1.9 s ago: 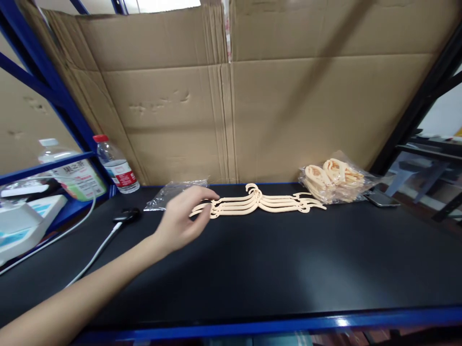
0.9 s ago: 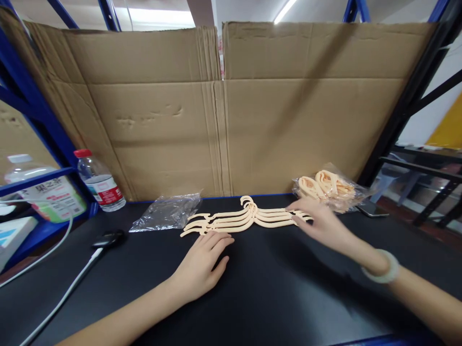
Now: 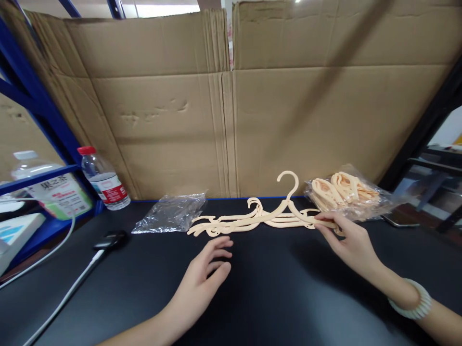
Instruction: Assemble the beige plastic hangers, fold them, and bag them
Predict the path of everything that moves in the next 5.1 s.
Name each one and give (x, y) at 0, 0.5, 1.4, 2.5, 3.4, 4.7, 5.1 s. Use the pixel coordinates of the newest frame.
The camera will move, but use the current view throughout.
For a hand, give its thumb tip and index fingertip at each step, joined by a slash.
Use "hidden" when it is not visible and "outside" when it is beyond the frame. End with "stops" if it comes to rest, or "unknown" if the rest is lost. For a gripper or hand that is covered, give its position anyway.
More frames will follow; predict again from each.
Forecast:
beige folding plastic hanger: (287, 203) (263, 228) (261, 229) (264, 286) (264, 282) (259, 266) (257, 263)
left hand: (228, 258)/(232, 242) (234, 266)/(239, 239) (231, 249)/(231, 240) (253, 268)/(252, 266) (254, 267)/(253, 259) (250, 297)/(265, 274) (245, 292)/(258, 270)
right hand: (319, 224)/(317, 220) (309, 247)/(296, 238) (311, 237)/(306, 238) (284, 286)/(270, 285) (287, 308)/(274, 287) (288, 284)/(269, 270) (306, 230)/(296, 220)

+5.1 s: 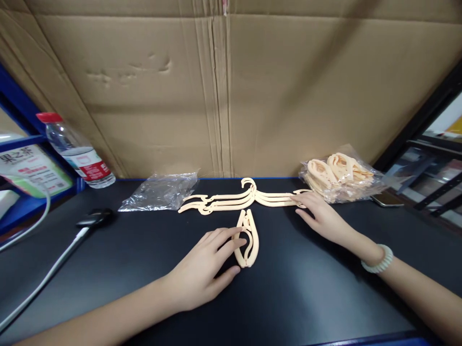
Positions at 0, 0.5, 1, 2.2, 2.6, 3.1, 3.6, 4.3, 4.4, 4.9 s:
beige folding plastic hanger: (255, 199) (256, 201) (256, 198) (248, 201) (249, 201) (249, 201) (252, 206) (256, 257) (255, 261) (256, 256)
left hand: (234, 266)/(248, 246) (229, 254)/(242, 240) (225, 240)/(233, 233) (222, 228)/(224, 211) (223, 228)/(225, 217) (222, 229)/(225, 217) (220, 223)/(218, 215) (241, 243)/(238, 237) (242, 246)/(239, 239) (243, 252)/(244, 241)
right hand: (297, 209)/(288, 199) (294, 211)/(290, 208) (295, 208)/(294, 211) (295, 216)/(289, 212) (311, 213)/(294, 207) (298, 213)/(291, 205) (302, 209)/(297, 199) (286, 269)/(265, 249) (286, 277)/(262, 251) (282, 285)/(258, 249)

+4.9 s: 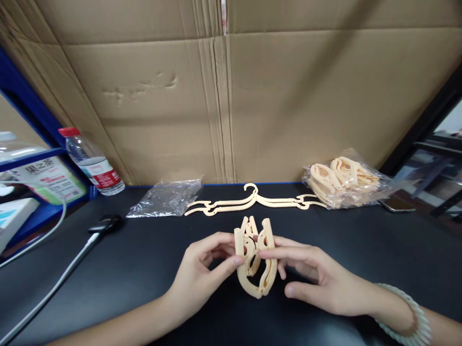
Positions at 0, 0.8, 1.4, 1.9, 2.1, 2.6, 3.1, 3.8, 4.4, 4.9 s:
beige folding plastic hanger: (250, 235) (250, 235) (248, 248) (243, 242) (239, 239) stops
beige folding plastic hanger: (256, 262) (253, 262) (279, 241) (268, 238) (263, 236) stops
beige folding plastic hanger: (256, 200) (256, 200) (256, 200) (256, 200) (256, 200) (256, 200) (256, 200) (256, 201) (267, 176) (246, 206)
left hand: (244, 258)/(245, 247) (245, 252)/(245, 248) (245, 282)/(262, 266) (243, 296)/(259, 272) (240, 285)/(256, 263) (235, 267)/(248, 243) (227, 244)/(232, 228) (227, 244)/(233, 229) (213, 220)/(215, 209) (221, 231)/(226, 223)
right hand: (284, 293)/(259, 255) (289, 306)/(261, 261) (284, 234)/(275, 230) (283, 259)/(268, 244) (283, 264)/(267, 248) (287, 252)/(271, 230) (306, 211)/(296, 201) (298, 213)/(299, 214) (309, 204)/(303, 198) (300, 219)/(291, 213)

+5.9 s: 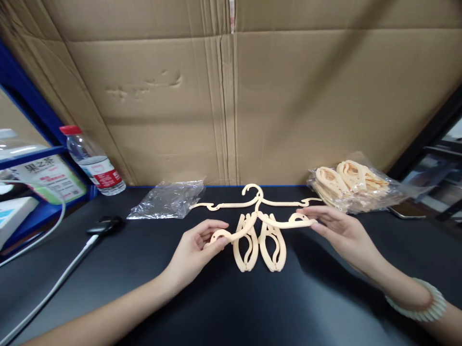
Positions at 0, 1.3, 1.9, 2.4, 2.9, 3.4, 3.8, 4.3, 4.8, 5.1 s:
beige folding plastic hanger: (257, 213) (268, 274) (263, 284) (309, 240) (293, 232) (301, 245) stops
beige folding plastic hanger: (258, 199) (258, 199) (258, 199) (258, 199) (258, 199) (258, 199) (265, 200) (268, 192) (259, 217) (264, 204)
left hand: (230, 238)/(228, 228) (250, 262)/(250, 242) (253, 266)/(252, 256) (242, 272)/(257, 257) (243, 288)/(260, 269) (237, 262)/(247, 253) (235, 260)/(245, 248) (222, 228)/(223, 220) (220, 228)/(208, 198) (232, 246)/(227, 211)
right hand: (310, 223)/(303, 211) (293, 312)/(265, 269) (297, 317)/(268, 296) (303, 232)/(313, 242) (301, 235)/(305, 245) (305, 214)/(297, 201) (302, 214)/(301, 217) (307, 210)/(305, 211) (314, 216)/(310, 216) (319, 214)/(315, 213)

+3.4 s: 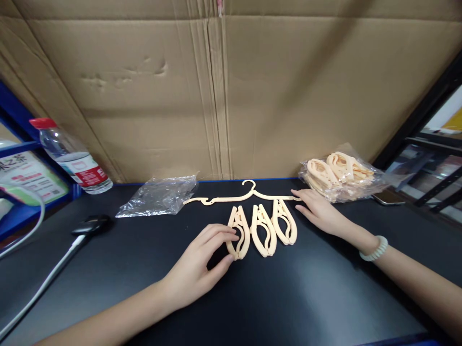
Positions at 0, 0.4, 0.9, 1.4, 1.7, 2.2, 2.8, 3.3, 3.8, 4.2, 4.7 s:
beige folding plastic hanger: (253, 192) (258, 192) (260, 184) (251, 208) (256, 195) (254, 198) (255, 198) (256, 201) (270, 253) (264, 271) (263, 270)
left hand: (231, 254)/(241, 245) (229, 252)/(239, 240) (216, 222)/(216, 214) (213, 222)/(200, 193) (226, 238)/(220, 205) (222, 228)/(223, 217) (221, 230)/(223, 219) (223, 229)/(223, 217) (227, 234)/(225, 222) (238, 248)/(238, 230) (246, 252)/(245, 236)
right hand: (297, 205)/(289, 193) (294, 206)/(293, 208) (298, 201)/(296, 202) (304, 206)/(301, 207) (309, 204)/(306, 204) (316, 207)/(301, 202) (310, 205)/(307, 194) (308, 206)/(302, 195) (303, 213)/(300, 202) (288, 262)/(272, 258) (291, 294)/(264, 255)

